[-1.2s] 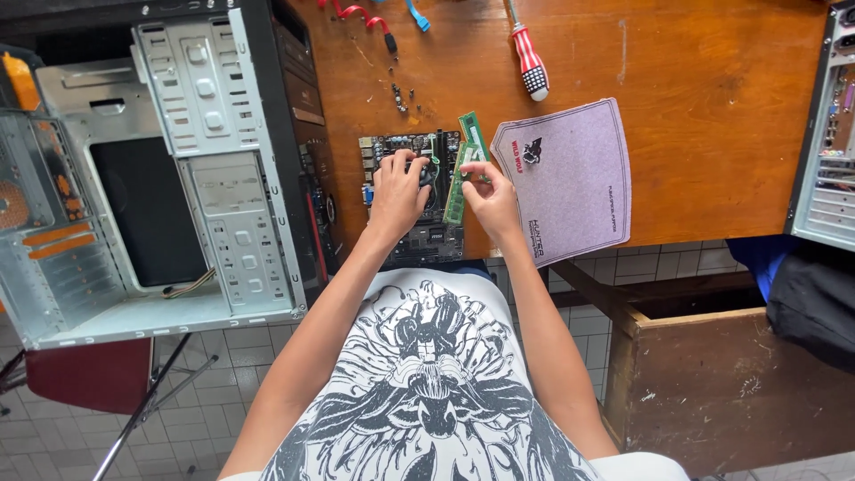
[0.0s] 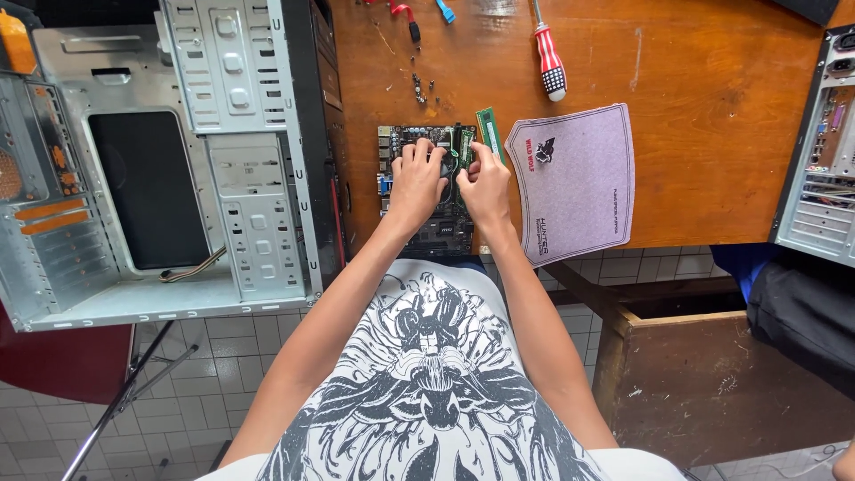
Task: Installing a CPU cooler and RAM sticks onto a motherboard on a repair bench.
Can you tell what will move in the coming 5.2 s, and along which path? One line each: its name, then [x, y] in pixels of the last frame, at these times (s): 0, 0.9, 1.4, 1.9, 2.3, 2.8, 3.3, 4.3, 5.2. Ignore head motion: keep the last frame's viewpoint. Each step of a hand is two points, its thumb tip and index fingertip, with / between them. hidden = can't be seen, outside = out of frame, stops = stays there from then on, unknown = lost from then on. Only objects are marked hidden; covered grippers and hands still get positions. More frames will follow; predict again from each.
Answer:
green RAM stick with white label: [492, 142] [492, 142] [492, 142] [492, 142] [492, 142] [491, 144] [478, 174] [466, 167] [472, 164]
left hand: [443, 181]/[442, 155] [444, 183]/[442, 155] [437, 186]/[431, 149] [438, 185]/[430, 152] [437, 186]/[430, 154] [435, 189]/[428, 158] [435, 190]/[429, 158] [434, 189]/[429, 157] [462, 128]/[459, 129]
right hand: [466, 172]/[472, 143] [454, 187]/[460, 133] [459, 207]/[461, 132] [461, 204]/[459, 130] [460, 210]/[459, 132] [487, 158]/[502, 135] [479, 176]/[484, 167] [464, 173]/[471, 163] [471, 173]/[477, 164]

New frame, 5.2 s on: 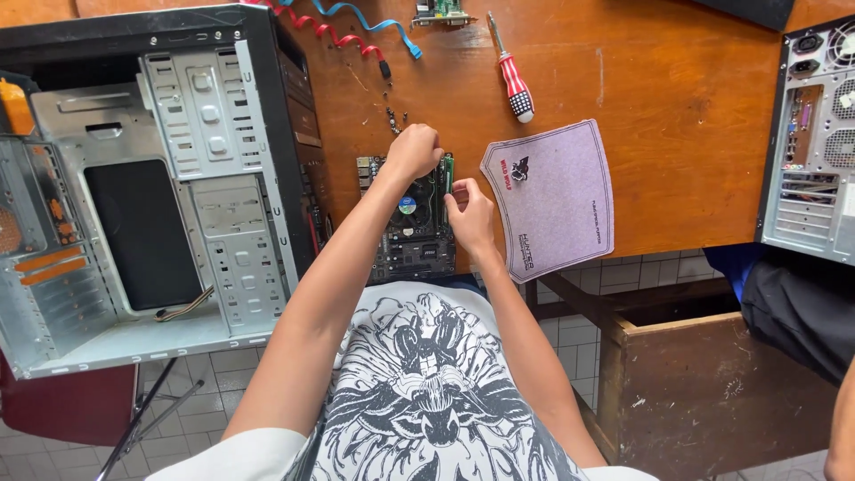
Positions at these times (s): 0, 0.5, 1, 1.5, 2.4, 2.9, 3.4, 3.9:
left hand: [438, 154]/[435, 155] [439, 149]/[437, 151] [438, 146]/[437, 147] [409, 222]/[407, 188] [409, 228]/[407, 189] [409, 229]/[406, 190] [409, 229]/[406, 191] [395, 248]/[399, 219]
right hand: [447, 196]/[452, 188] [443, 195]/[447, 187] [437, 196]/[441, 187] [437, 215]/[445, 153] [443, 230]/[437, 155] [442, 234]/[438, 157] [439, 235]/[437, 155] [419, 243]/[442, 175]

